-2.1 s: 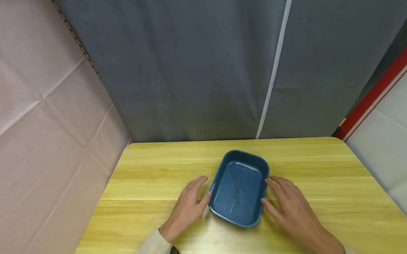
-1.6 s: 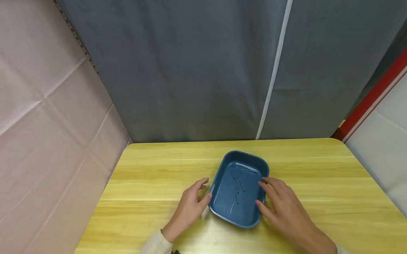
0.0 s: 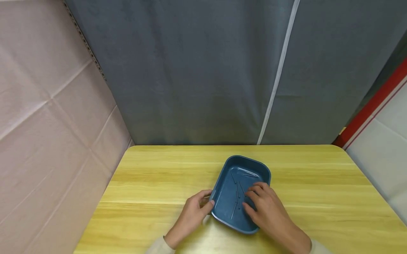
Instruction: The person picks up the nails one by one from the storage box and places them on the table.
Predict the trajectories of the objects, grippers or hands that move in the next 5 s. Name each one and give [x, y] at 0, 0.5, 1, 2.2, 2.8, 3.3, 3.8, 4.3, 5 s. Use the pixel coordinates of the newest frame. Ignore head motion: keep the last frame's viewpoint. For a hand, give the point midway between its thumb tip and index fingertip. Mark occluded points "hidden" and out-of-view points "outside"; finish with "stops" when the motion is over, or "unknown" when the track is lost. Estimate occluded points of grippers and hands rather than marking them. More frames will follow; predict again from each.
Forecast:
thin metal nail: [238, 201] [238, 201] [238, 201] [236, 199] [236, 195] [238, 197] [242, 204] [248, 221] [250, 243]
right hand: [245, 202] [241, 202] [242, 206] [246, 202] [245, 202] [248, 206] [252, 215] [258, 231] [259, 252]

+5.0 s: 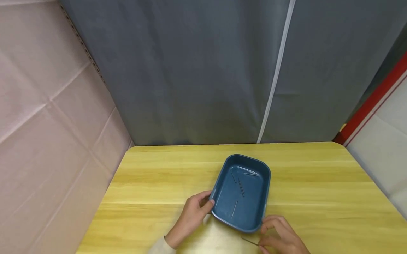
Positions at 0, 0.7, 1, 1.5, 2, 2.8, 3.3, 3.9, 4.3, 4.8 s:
thin metal nail: [251, 242] [258, 242] [260, 238] [269, 227] [271, 224] stops
right hand: [260, 251] [267, 250] [269, 245] [279, 234] [280, 230] [268, 210] [260, 207] [256, 202] [253, 202] [249, 201]

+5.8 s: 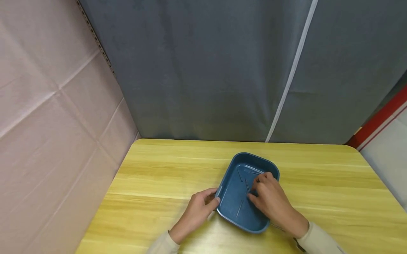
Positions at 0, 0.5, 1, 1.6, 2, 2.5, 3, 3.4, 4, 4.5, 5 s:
thin metal nail: [247, 184] [247, 184] [245, 189] [245, 190] [246, 194] [251, 197] [255, 205] [254, 215] [256, 230] [256, 244] [257, 248]
right hand: [251, 196] [252, 196] [255, 196] [255, 196] [256, 201] [261, 206] [266, 216] [266, 228] [268, 243] [265, 253] outside

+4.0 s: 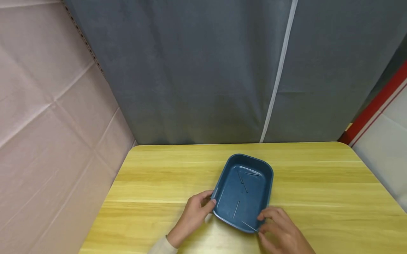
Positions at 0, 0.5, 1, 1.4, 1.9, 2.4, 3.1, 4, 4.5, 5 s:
thin metal nail: [250, 226] [250, 240] [252, 245] [258, 243] [263, 238] [264, 237] stops
right hand: [263, 239] [260, 250] [262, 253] [269, 250] [277, 244] [274, 241] [268, 218] [251, 209] [248, 209] [242, 208]

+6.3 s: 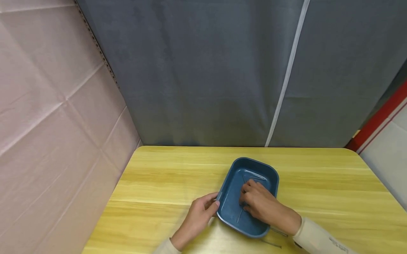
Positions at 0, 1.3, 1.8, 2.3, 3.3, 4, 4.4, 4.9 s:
thin metal nail: [240, 215] [236, 200] [239, 200] [247, 206] [268, 228] [277, 236] [284, 238] [283, 238]
right hand: [242, 208] [246, 206] [249, 209] [257, 215] [277, 238] [288, 246] [294, 246] [294, 247]

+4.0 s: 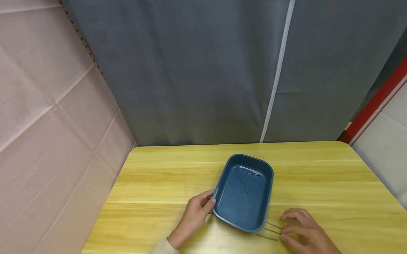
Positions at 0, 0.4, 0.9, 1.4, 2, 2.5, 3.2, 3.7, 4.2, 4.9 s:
thin metal nail: [272, 231] [279, 231] stops
right hand: [283, 240] [289, 239] [290, 239] [287, 239] [291, 231] [279, 215] [268, 201] [264, 195] [260, 192] [255, 191]

